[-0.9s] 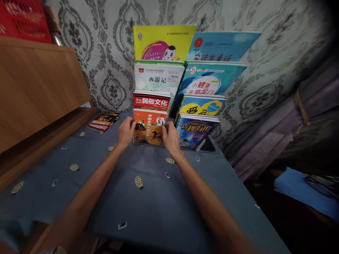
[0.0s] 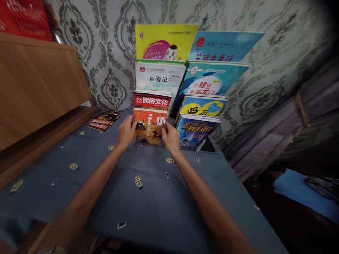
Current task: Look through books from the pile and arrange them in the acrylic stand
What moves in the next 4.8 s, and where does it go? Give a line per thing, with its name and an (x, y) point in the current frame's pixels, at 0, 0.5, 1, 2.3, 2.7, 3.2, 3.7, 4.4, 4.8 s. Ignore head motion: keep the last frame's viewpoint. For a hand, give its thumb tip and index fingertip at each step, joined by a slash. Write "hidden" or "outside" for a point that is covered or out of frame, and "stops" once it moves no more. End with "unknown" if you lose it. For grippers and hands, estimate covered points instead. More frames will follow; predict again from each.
black book with lion cover: (103, 120) (103, 120) (103, 120) (103, 120) (103, 120) (104, 119) (103, 121) (102, 125) (105, 148)
left hand: (136, 122)/(137, 118) (136, 122)/(137, 119) (136, 120)/(135, 116) (159, 200)/(164, 178) (113, 133)/(112, 135) (109, 125)/(103, 125) unknown
right hand: (163, 129)/(161, 123) (164, 129)/(160, 123) (163, 129)/(161, 123) (138, 170)/(134, 172) (132, 186)/(125, 177) (132, 186)/(127, 179) stops

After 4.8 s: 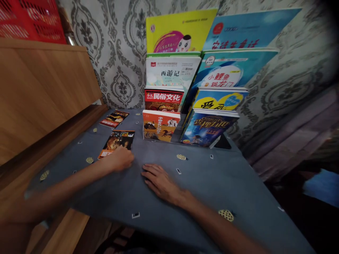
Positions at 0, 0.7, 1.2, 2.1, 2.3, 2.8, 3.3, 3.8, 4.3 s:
black book with lion cover: (118, 144) (122, 151) (151, 171) (151, 172) (151, 172) (151, 171) (159, 175) (161, 173) (161, 172)
left hand: (130, 161)/(128, 161) (122, 143)/(117, 137) (136, 165)/(131, 162) (145, 162)/(144, 151) (145, 162)/(144, 151) (145, 162)/(142, 153) (148, 166)/(146, 162) (151, 157)/(152, 154) (162, 157)/(168, 153)
right hand: (145, 181)/(139, 175) (150, 174)/(145, 167) (152, 171)/(148, 171) (153, 173)/(155, 159) (157, 173)/(160, 160) (171, 189)/(167, 173) (178, 163)/(171, 160) (170, 163)/(169, 157) (173, 163)/(173, 149)

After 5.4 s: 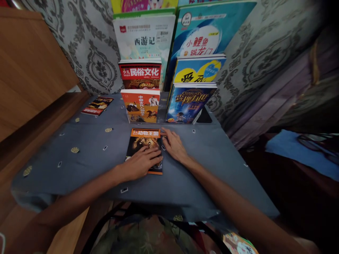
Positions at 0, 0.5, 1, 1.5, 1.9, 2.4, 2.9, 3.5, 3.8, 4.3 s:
black book with lion cover: (145, 150) (144, 150) (136, 146) (127, 146) (127, 146) (127, 146) (128, 146) (128, 150) (132, 153) (129, 158)
left hand: (149, 164)/(163, 159) (160, 175)/(163, 167) (155, 171)/(150, 167) (146, 147)/(142, 146) (146, 147)/(142, 146) (143, 145)/(142, 145) (145, 147)/(142, 147) (113, 151)/(114, 146) (126, 169)/(121, 160) (135, 181)/(134, 172)
right hand: (163, 138)/(159, 128) (162, 137)/(158, 130) (160, 134)/(155, 129) (158, 138)/(151, 134) (159, 138)/(151, 134) (160, 137)/(153, 131) (157, 141)/(149, 135) (150, 147)/(147, 143) (151, 145)/(149, 138) (143, 157)/(138, 152)

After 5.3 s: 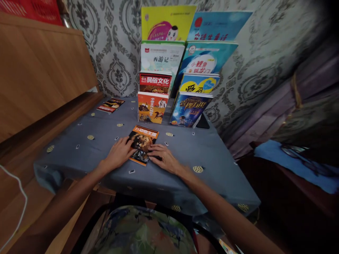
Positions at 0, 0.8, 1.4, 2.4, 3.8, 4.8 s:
black book with lion cover: (141, 145) (141, 142) (158, 122) (148, 147) (148, 145) (146, 148)
right hand: (149, 157)/(145, 155) (155, 144)/(152, 137) (177, 124)/(176, 124) (150, 142)/(146, 138) (158, 136)/(154, 130) (158, 137)/(155, 131)

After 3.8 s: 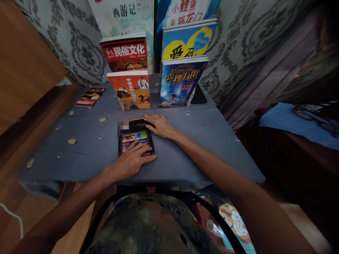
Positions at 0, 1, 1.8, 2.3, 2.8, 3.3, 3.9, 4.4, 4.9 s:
left hand: (141, 157)/(157, 158) (126, 130)/(128, 125) (132, 130)/(133, 125) (143, 125)/(146, 121) (144, 124)/(146, 119) (146, 133)/(148, 129) (144, 162)/(156, 159) (142, 161)/(156, 158) (126, 142)/(125, 132)
right hand: (146, 125)/(141, 119) (146, 126)/(143, 119) (146, 126)/(145, 119) (146, 127)/(145, 119) (146, 127)/(145, 119) (147, 127)/(145, 119) (148, 127)/(145, 120) (147, 130)/(145, 121) (142, 151)/(141, 135)

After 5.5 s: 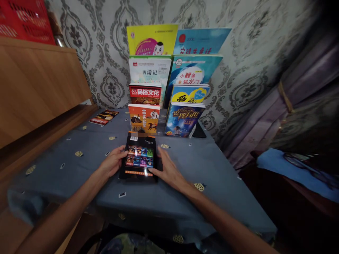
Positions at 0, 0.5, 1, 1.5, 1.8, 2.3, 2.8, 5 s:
black book with lion cover: (140, 156) (141, 134) (145, 111) (147, 109) (146, 115) stops
dark book with red and yellow cover: (104, 117) (104, 117) (104, 117) (104, 117) (104, 117) (104, 117) (104, 117) (108, 138)
left hand: (132, 152)/(133, 148) (131, 133)/(131, 129) (134, 114)/(135, 110) (134, 112)/(136, 108) (134, 114)/(133, 112) (134, 117)/(133, 114) (133, 118)/(134, 117) (120, 147)/(118, 142)
right hand: (149, 170)/(153, 147) (153, 142)/(152, 133) (157, 119)/(156, 111) (160, 116)/(158, 109) (159, 121)/(157, 117) (158, 127)/(157, 119) (158, 128)/(155, 120) (152, 150)/(148, 146)

